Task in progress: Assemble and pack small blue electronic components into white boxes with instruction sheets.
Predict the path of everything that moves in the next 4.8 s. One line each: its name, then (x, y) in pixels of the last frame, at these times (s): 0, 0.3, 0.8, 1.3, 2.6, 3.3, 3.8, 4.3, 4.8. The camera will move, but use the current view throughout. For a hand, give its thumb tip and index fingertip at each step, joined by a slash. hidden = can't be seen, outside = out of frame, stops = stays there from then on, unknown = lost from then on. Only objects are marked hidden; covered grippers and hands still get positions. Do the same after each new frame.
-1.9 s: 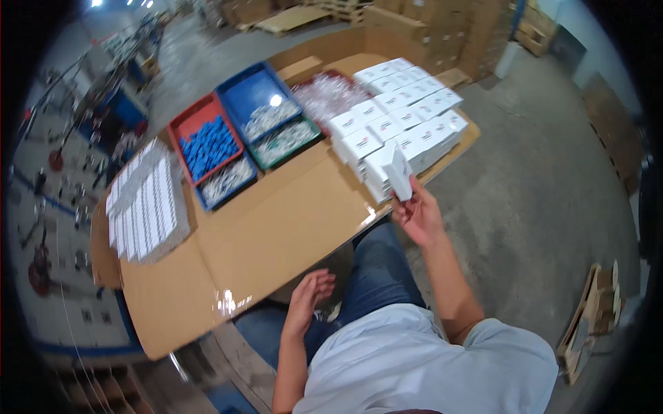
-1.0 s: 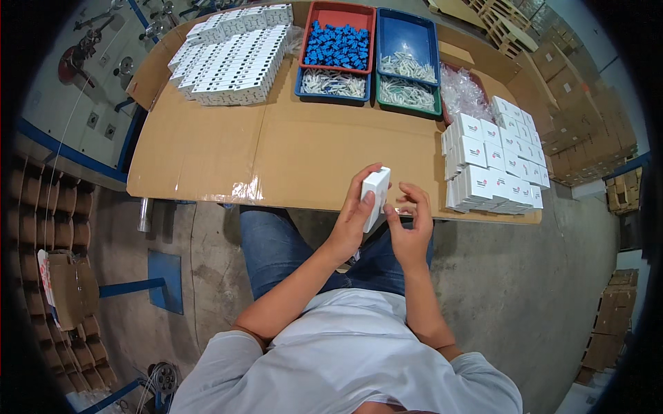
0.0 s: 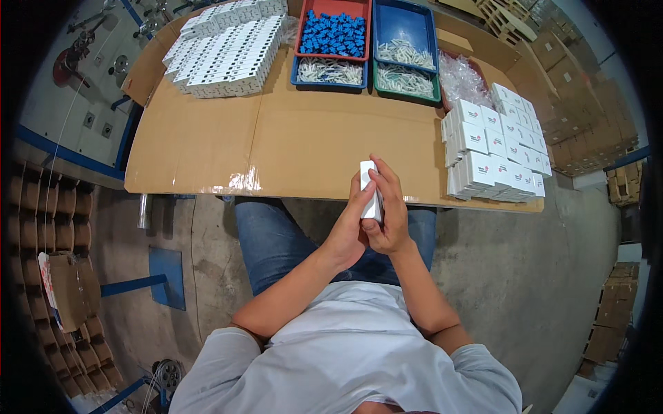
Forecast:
small white product box: (371, 191) (371, 192) (376, 194) (376, 198) (365, 193) (369, 194) (372, 197) (357, 196) (360, 203)
left hand: (365, 180)/(378, 171) (367, 185)/(375, 172) (370, 186)/(386, 185) (373, 190)/(385, 186) (365, 201)/(356, 162) (353, 182)/(375, 187) (364, 187)/(382, 190) (315, 169)/(366, 176) (327, 174)/(366, 180)
right hand: (362, 223)/(372, 170) (361, 226)/(375, 171) (365, 223)/(379, 171) (375, 224)/(379, 180) (372, 212)/(371, 165) (356, 212)/(361, 175) (369, 212)/(369, 181) (357, 238)/(361, 181) (350, 233)/(358, 181)

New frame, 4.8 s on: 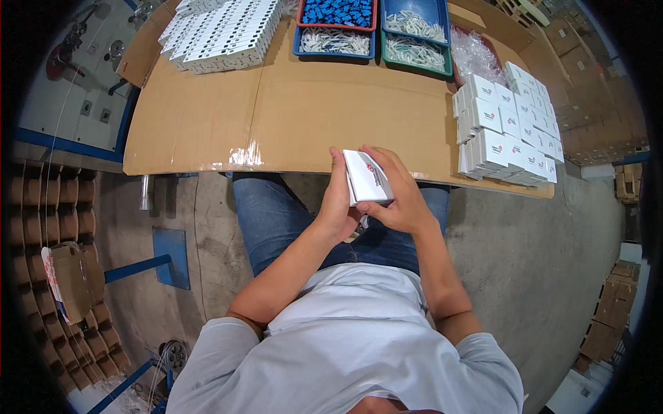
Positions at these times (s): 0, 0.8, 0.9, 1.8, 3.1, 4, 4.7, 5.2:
left hand: (331, 147)/(373, 154) (347, 151)/(366, 146) (355, 160)/(351, 136) (368, 163)/(391, 167) (335, 149)/(375, 158) (334, 158)/(369, 162) (339, 152)/(351, 149) (361, 166)/(353, 148)
right hand: (356, 212)/(364, 155) (366, 213)/(367, 153) (364, 211)/(373, 148) (364, 208)/(380, 151) (360, 207)/(369, 158) (357, 204)/(360, 159) (372, 189)/(370, 150) (375, 174)/(367, 154)

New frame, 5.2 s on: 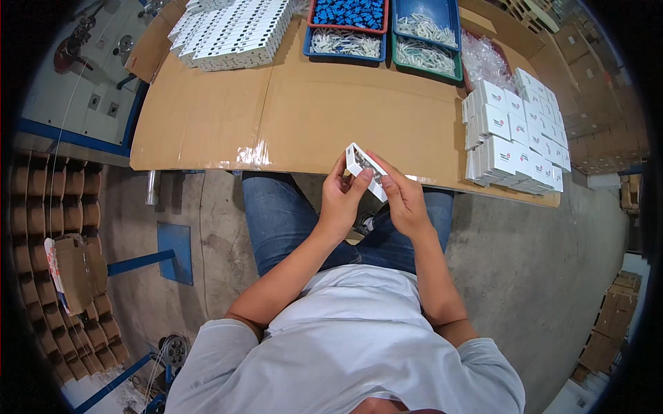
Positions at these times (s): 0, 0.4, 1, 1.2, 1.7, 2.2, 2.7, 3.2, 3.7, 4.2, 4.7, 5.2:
small white product box: (368, 172) (368, 174) (363, 173) (356, 171) (370, 182) (369, 184) (367, 184) (362, 191) (357, 180) (364, 178) (375, 177) (378, 181)
left hand: (369, 170)/(360, 151) (368, 171)/(364, 156) (357, 164)/(359, 153) (324, 153)/(361, 155) (341, 159)/(377, 166) (343, 160)/(377, 164) (348, 162)/(375, 166) (343, 170)/(369, 172) (351, 171)/(338, 145) (354, 172)/(353, 149) (366, 178)/(370, 160) (366, 176)/(374, 163)
right hand: (382, 178)/(374, 158) (385, 175)/(374, 157) (378, 187)/(373, 158) (365, 203)/(374, 156) (359, 212)/(371, 158) (358, 213)/(369, 163) (360, 202)/(370, 165) (358, 205)/(363, 170) (378, 203)/(376, 154) (359, 205)/(374, 155) (372, 205)/(379, 157) (389, 190)/(381, 160)

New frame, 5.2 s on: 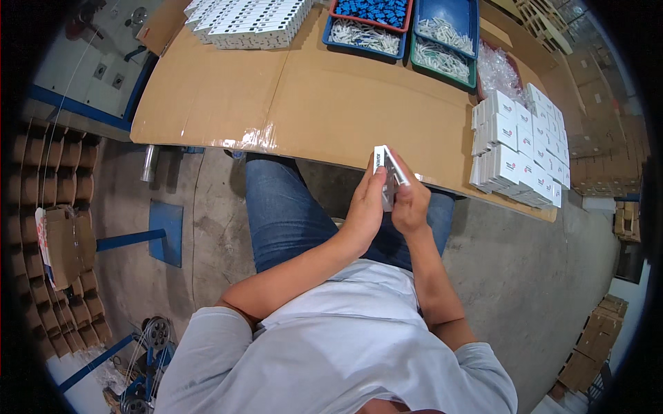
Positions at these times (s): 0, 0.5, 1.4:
small white product box: (388, 175) (385, 176) (375, 214)
left hand: (377, 169)/(384, 158) (372, 166)/(385, 157) (360, 232)/(380, 184)
right hand: (400, 185)/(394, 155) (397, 178)/(389, 155) (354, 255)/(362, 224)

